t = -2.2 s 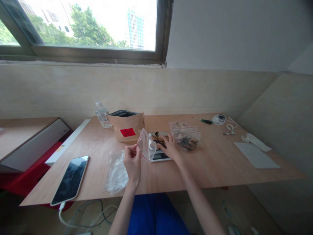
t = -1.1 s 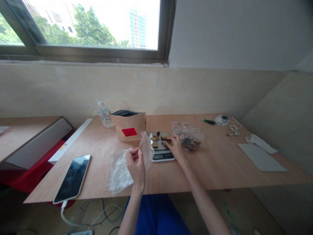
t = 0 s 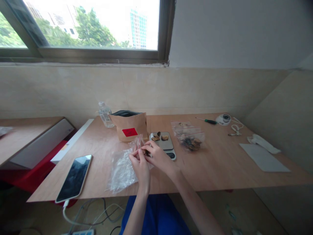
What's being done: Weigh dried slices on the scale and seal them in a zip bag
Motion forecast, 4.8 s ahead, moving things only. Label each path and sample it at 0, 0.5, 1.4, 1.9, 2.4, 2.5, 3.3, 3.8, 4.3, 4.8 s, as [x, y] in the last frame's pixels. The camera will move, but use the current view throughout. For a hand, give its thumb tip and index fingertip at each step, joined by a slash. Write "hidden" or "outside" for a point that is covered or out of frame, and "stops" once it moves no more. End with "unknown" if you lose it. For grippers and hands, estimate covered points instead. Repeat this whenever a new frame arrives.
clear zip bag: [140, 148] [143, 152] [146, 153] [148, 153] [146, 154] [146, 154] [147, 154] [147, 155] [148, 156] [149, 157]
dark brown dried slices: [147, 153] [143, 156] [146, 156] [148, 157] [148, 159] [148, 160] [149, 161] [149, 161] hidden hidden
tan dried slices: [165, 138] [165, 140] [166, 143] [160, 142] [145, 153] [146, 154] [146, 154] [146, 155] hidden hidden
small tan and dark dried slices: [156, 137] [156, 137] [156, 137] [156, 137] [156, 137] [156, 137] [146, 152] [146, 152] hidden hidden
right hand: [143, 156]/[139, 152] [153, 142]/[160, 133] [162, 144]/[163, 139] [157, 142]/[158, 137] [153, 139]/[152, 134] [153, 138]/[154, 132] [162, 137]/[161, 134] [169, 134]/[168, 133] [150, 135]/[145, 134] [156, 148]/[151, 142]

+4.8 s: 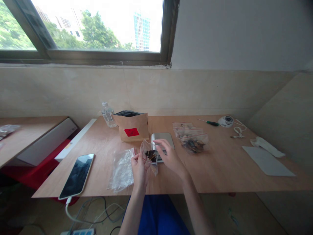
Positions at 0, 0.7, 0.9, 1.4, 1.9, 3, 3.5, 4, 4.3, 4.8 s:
clear zip bag: [150, 157] [160, 158] [162, 161] [162, 163] [162, 164] [164, 165] stops
left hand: [143, 150]/[141, 154] [148, 153]/[145, 151] [151, 155]/[153, 156] [149, 155]/[149, 155] [148, 156]/[147, 156] [150, 157]/[150, 157] [151, 157]/[151, 157] [154, 158]/[153, 158] stops
right hand: [157, 148]/[152, 142] [173, 153]/[171, 153] [174, 154]/[172, 155] [178, 154]/[173, 155] [179, 154]/[176, 154] [176, 155]/[175, 155] [177, 155]/[176, 155] [175, 156]/[172, 156] stops

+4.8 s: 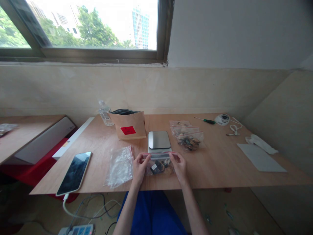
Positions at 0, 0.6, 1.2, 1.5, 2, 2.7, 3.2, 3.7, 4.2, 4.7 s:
left hand: [150, 156]/[150, 156] [151, 156]/[151, 156] [152, 157]/[152, 157] [154, 157]/[154, 157] [155, 158]/[155, 157] [156, 159]/[157, 159] [155, 159]/[156, 158] [155, 159]/[155, 158] [152, 158]/[154, 159] [142, 154]/[149, 156]
right hand: [170, 154]/[169, 154] [166, 156]/[165, 154] [166, 156]/[166, 156] [166, 156]/[166, 155] [164, 157]/[163, 157] [162, 158]/[161, 158] [161, 158]/[160, 158] [158, 158]/[158, 159] [160, 156]/[158, 157] [180, 152]/[174, 153]

